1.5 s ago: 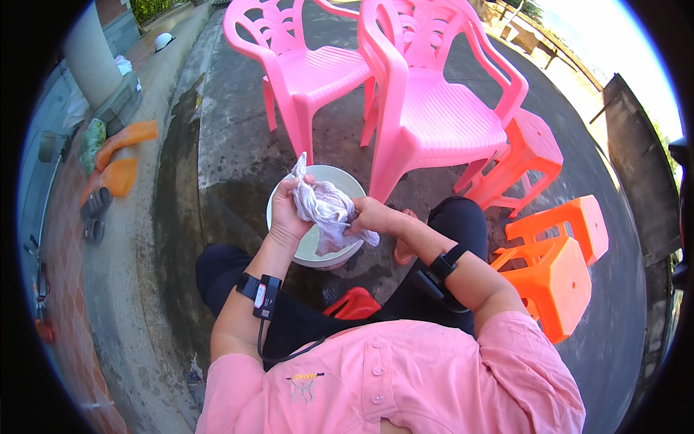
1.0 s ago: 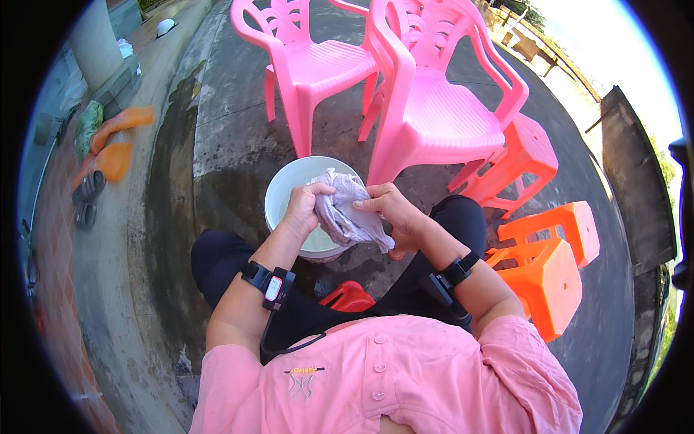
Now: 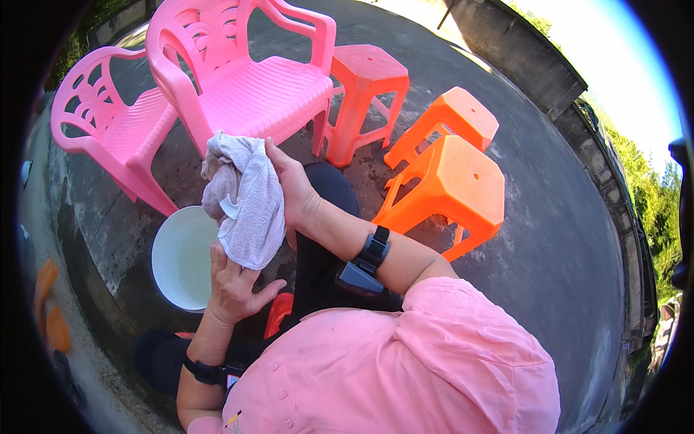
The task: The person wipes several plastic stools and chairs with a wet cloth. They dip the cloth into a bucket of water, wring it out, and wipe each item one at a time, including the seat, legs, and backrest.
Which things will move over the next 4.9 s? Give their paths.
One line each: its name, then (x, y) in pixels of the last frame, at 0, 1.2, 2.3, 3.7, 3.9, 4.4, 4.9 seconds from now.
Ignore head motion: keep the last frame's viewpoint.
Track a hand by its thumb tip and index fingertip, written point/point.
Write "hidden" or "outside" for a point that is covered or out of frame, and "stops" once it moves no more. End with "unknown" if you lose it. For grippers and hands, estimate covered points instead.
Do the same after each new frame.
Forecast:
white wet cloth: (245, 199) (468, 147) (466, 175) (431, 178) (426, 166) (451, 203) (413, 172)
orange plastic stool: (452, 195) (452, 195) (452, 195) (407, 200) (402, 199) (403, 207) (404, 211)
right hand: (270, 136)/(231, 146) (555, 140)/(611, 42) (468, 141)/(478, 130) (414, 195)/(408, 173) (404, 162)/(404, 140) (432, 196)/(441, 179) (388, 167)/(382, 155)

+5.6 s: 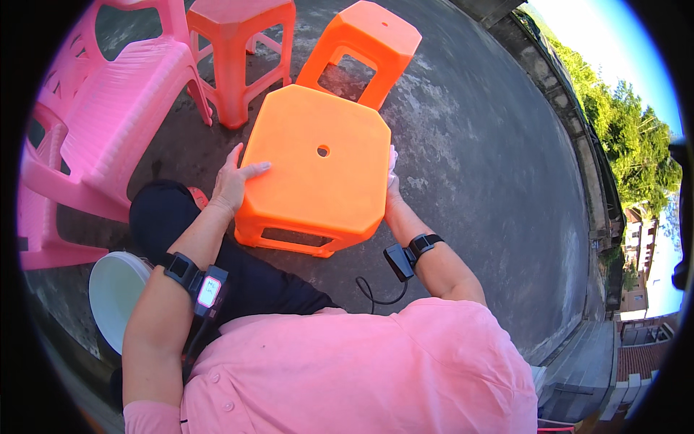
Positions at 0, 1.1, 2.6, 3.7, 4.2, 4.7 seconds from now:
white wet cloth: (393, 161) (301, 192) (361, 145) (342, 70) (315, 109) (319, 259)
orange plastic stool: (318, 168) (322, 179) (356, 171) (444, 168) stops
orange plastic stool: (363, 52) (363, 52) (363, 52) (365, 40) (339, 62) (282, 149)
left hand: (263, 164)/(243, 143) (252, 142)/(274, 154) (222, 166)/(211, 172) (255, 181)/(251, 187) (242, 171)/(234, 177) (238, 148)/(248, 157)
right hand: (382, 164)/(363, 164) (277, 200)/(268, 169) (319, 159)/(316, 140) (361, 50)/(355, 47) (350, 78)/(315, 79) (309, 220)/(298, 222)

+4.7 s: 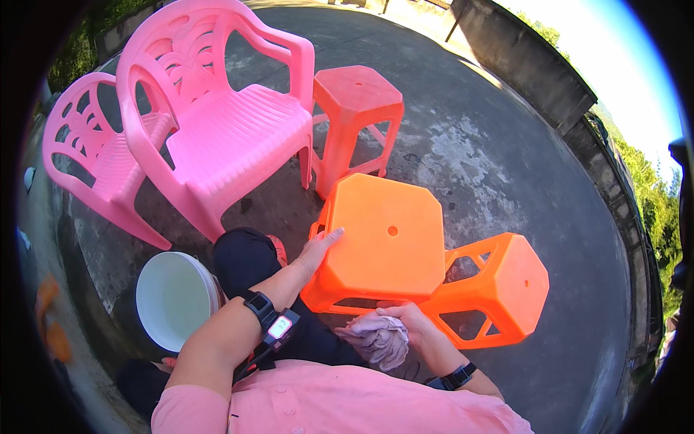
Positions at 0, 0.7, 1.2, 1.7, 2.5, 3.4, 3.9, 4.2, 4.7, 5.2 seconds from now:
white wet cloth: (376, 339) (368, 217) (421, 256) (366, 210) (431, 246) (372, 280) (365, 217) (355, 221) (361, 215) (436, 162)
orange plastic stool: (376, 241) (361, 246) (362, 242) (355, 246) (375, 254) (364, 252) (365, 262) (364, 255) (392, 231) (459, 195)
left hand: (339, 226)/(341, 234) (332, 229)/(326, 245) (348, 238)/(323, 229) (341, 236)/(312, 224) (346, 237)/(318, 222) (333, 216)/(335, 232) (337, 237)/(332, 241) (326, 239)/(328, 245) (309, 242)/(297, 236) (311, 246)/(304, 244)
right hand: (380, 305)/(368, 303) (345, 205)/(349, 182) (415, 251)/(426, 233) (344, 180)/(346, 169) (453, 240)/(448, 247) (354, 301)/(354, 287) (375, 177)/(384, 177) (347, 218)/(349, 211) (358, 236)/(352, 213) (428, 149)/(432, 143)

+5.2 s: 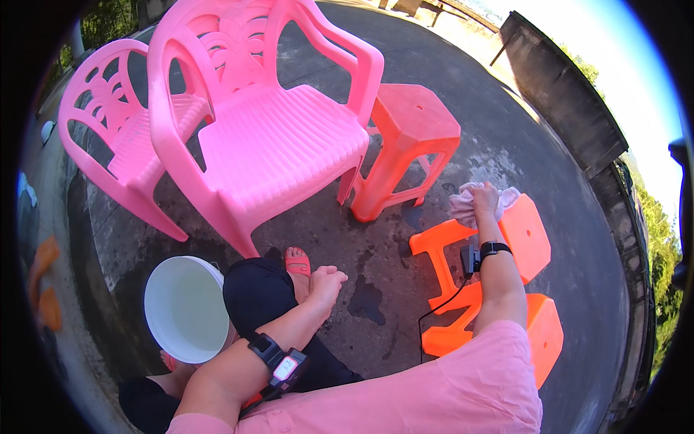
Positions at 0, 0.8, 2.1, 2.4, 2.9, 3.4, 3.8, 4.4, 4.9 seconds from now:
white wet cloth: (479, 203) (381, 198) (375, 305) (386, 359) (415, 308) (444, 232) (394, 252) (458, 241) (434, 332)
orange plastic stool: (499, 244) (520, 283) stops
red plastic stool: (408, 143) (413, 155) (412, 253) (416, 280) (404, 280) (401, 270) (411, 274) (408, 267) (407, 265)
left hand: (345, 277)/(336, 271) (349, 277)/(346, 276) (363, 252)/(354, 250) (384, 270)/(374, 270) (369, 258)/(362, 269) (382, 268)/(366, 276) (376, 263)/(368, 261) (379, 261)/(350, 246) (371, 254)/(352, 234)
right hand: (474, 188)/(479, 182) (397, 168)/(388, 171) (387, 295)/(373, 298) (383, 343)/(376, 339) (444, 306)/(437, 288) (450, 226)/(461, 210) (384, 253)/(379, 234) (471, 232)/(464, 237) (422, 315)/(433, 314)

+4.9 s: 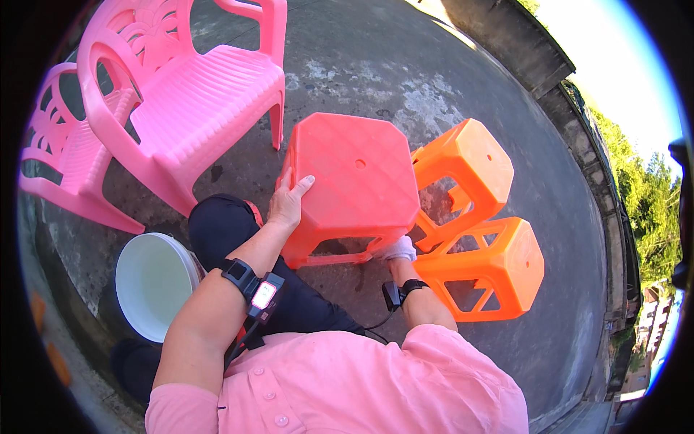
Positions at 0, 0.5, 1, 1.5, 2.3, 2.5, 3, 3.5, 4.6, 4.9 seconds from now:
white wet cloth: (397, 250) (349, 194) (363, 130) (396, 173) (384, 170) (389, 176) (424, 222) (409, 237) (325, 181) (328, 211)
red plastic stool: (349, 184) (344, 180) (345, 186) (353, 215) (369, 232) (363, 222) (357, 209) (348, 181) (358, 165) (352, 167)
left hand: (307, 177)/(287, 166) (293, 168)/(300, 174) (321, 188)/(303, 188) (323, 199)/(313, 192) (341, 220)/(334, 196) (327, 212)/(320, 192) (311, 192)/(308, 183) (299, 185)/(275, 183) (289, 172)/(291, 186) (272, 175)/(274, 185)
right hand: (380, 235)/(392, 232) (331, 215)/(332, 188) (352, 116)/(362, 114) (387, 148)/(392, 151) (363, 130)/(370, 124) (395, 160)/(396, 159) (423, 222)/(417, 217) (392, 228)/(400, 223) (352, 211)/(346, 178) (338, 217)/(323, 196)

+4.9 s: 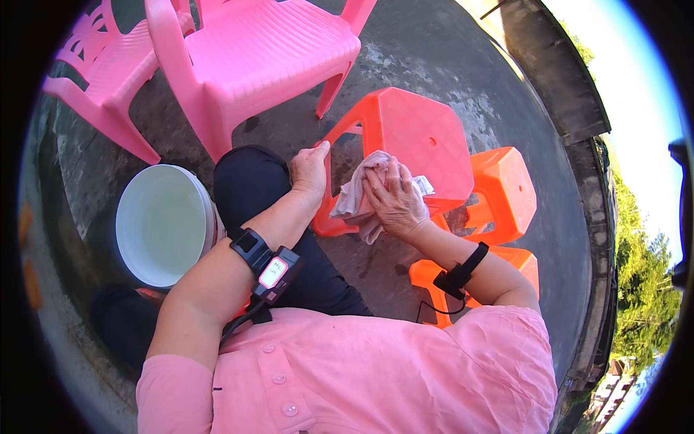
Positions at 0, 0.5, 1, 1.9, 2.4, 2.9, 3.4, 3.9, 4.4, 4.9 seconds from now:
white wet cloth: (371, 193) (349, 209) (385, 196) (444, 142) (390, 70) (239, 76) (240, 64) (245, 70) (241, 67) (236, 69)
red plastic stool: (401, 157) (408, 158) (417, 151) (433, 109) stops
pink plastic armchair: (114, 63) (114, 63) (114, 63) (114, 63) (114, 63) (114, 63) (114, 63) (101, 78) (68, 173) (63, 245)
left hand: (324, 141)/(320, 151) (315, 143)/(314, 159) (320, 147)/(320, 161) (324, 151)/(324, 165) (293, 128)/(301, 134) (76, 185)/(66, 183) (80, 113)/(71, 122) (71, 123)/(65, 128) (59, 250)/(52, 252) (80, 319)/(74, 319)
right hand: (378, 202)/(370, 177) (353, 229)/(347, 218) (396, 202)/(389, 187) (476, 127)/(475, 126) (466, 25)/(469, 15) (254, 64)/(250, 14) (239, 119)/(235, 64) (242, 118)/(239, 63) (235, 113)/(231, 60) (232, 112)/(226, 57)

